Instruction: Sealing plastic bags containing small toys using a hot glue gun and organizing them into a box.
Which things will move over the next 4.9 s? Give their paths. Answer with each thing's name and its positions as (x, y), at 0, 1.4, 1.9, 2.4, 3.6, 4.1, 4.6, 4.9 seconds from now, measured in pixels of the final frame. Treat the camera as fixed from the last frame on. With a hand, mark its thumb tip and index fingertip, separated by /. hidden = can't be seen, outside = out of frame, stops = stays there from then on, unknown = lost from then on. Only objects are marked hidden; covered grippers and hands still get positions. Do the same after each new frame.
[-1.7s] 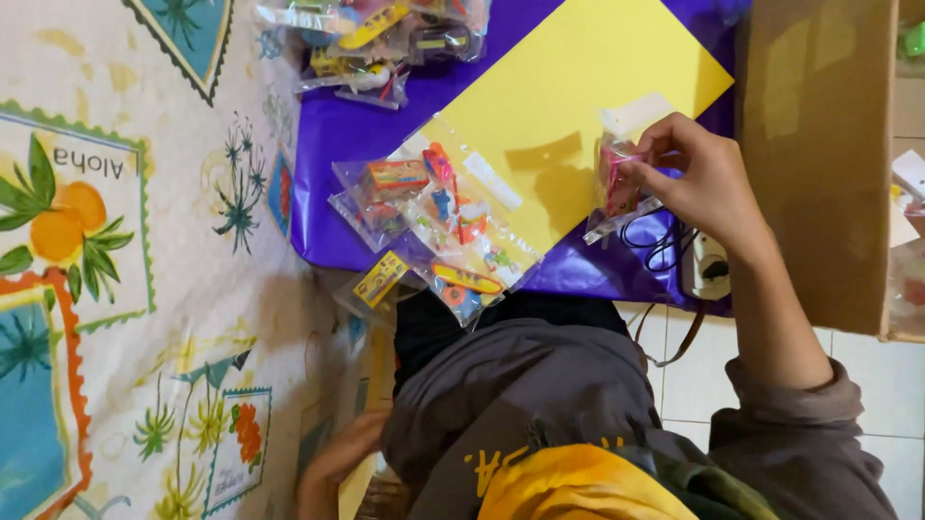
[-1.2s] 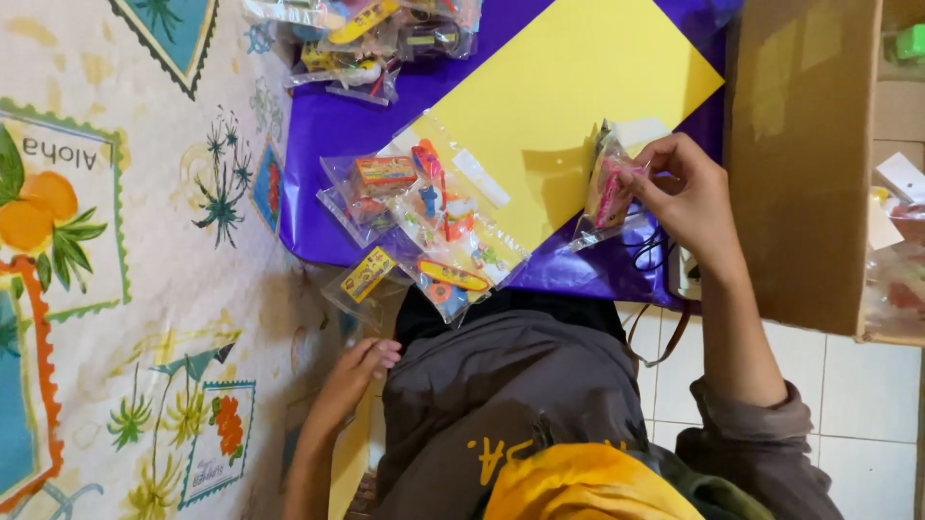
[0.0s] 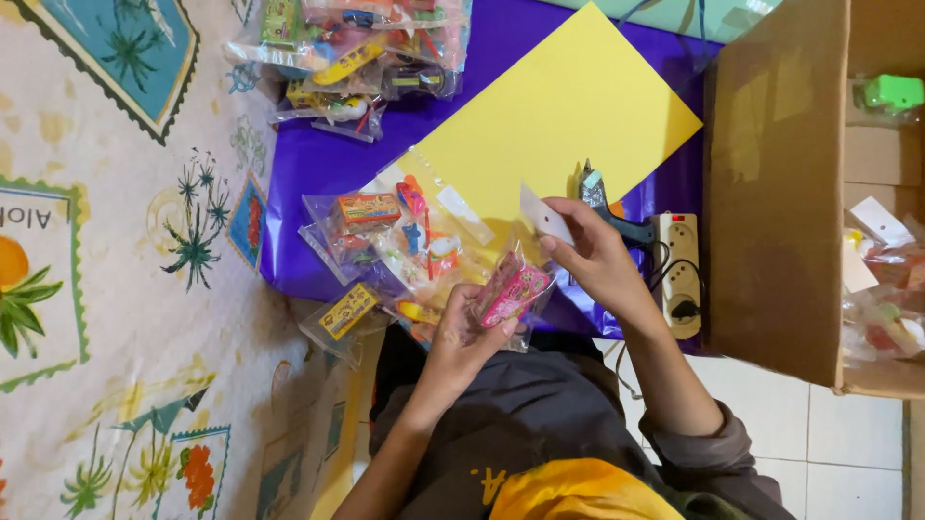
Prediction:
clear bag with pink toy box: (513, 289) (478, 277) (463, 278) (464, 285) (470, 278) (472, 281) (465, 283) (464, 283)
left hand: (512, 320)/(494, 294) (425, 298)/(433, 291) (399, 291)/(414, 294) (395, 291)/(410, 294) (432, 315)/(381, 281) (516, 349)/(509, 321) (528, 316)/(510, 282) (528, 309)/(507, 275)
right hand: (537, 244)/(539, 205) (542, 216)/(539, 213) (552, 217)/(544, 199) (517, 229)/(515, 222) (506, 242)/(496, 221) (498, 253)/(484, 224) (506, 250)/(492, 213) (503, 253)/(490, 223)

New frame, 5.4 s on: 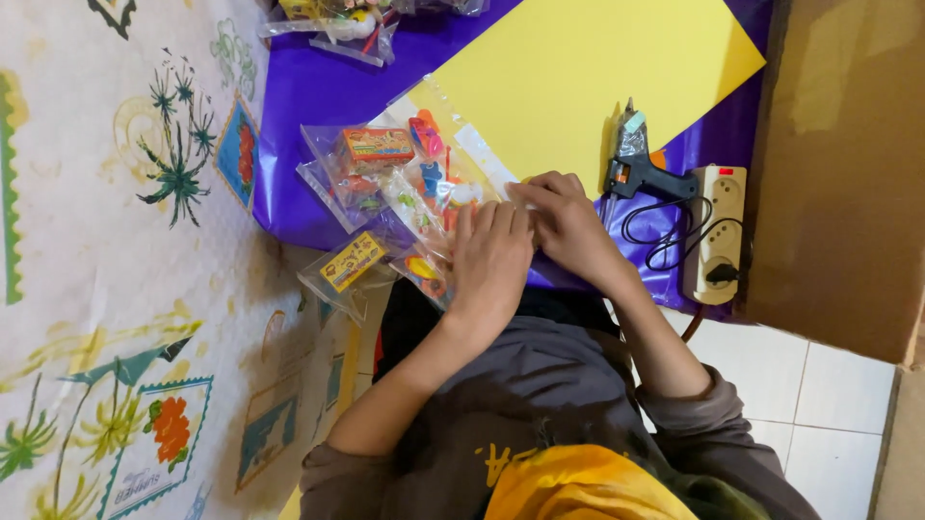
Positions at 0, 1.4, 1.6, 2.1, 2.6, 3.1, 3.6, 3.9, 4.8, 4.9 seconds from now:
dark hot glue gun: (637, 159) (637, 159) (637, 159) (637, 159) (637, 159) (634, 157) (653, 179) (617, 189) (570, 197) (569, 198)
left hand: (532, 233)/(519, 232) (517, 228)/(511, 206) (515, 225)/(510, 203) (519, 216)/(514, 197) (514, 216)/(520, 186) (521, 229)/(519, 192) (526, 245)/(519, 191) stops
right hand: (534, 216)/(511, 189) (574, 216)/(558, 189) (577, 211)/(563, 188) (539, 237)/(535, 197) (535, 234)/(526, 211) (657, 199)/(661, 142) (640, 205)/(629, 182) (619, 215)/(607, 201) (598, 215)/(572, 182) (595, 213)/(571, 181)

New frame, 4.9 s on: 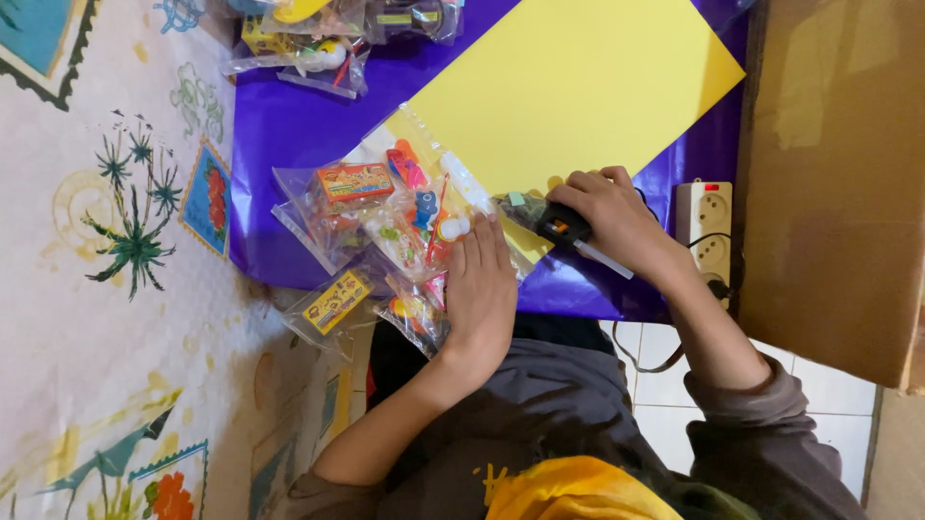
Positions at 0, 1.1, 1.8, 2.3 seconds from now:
left hand: (508, 266)/(494, 220) (498, 250)/(493, 218) stops
right hand: (579, 236)/(552, 206) (555, 226)/(549, 205) (571, 232)/(560, 211) (588, 239)/(565, 214)

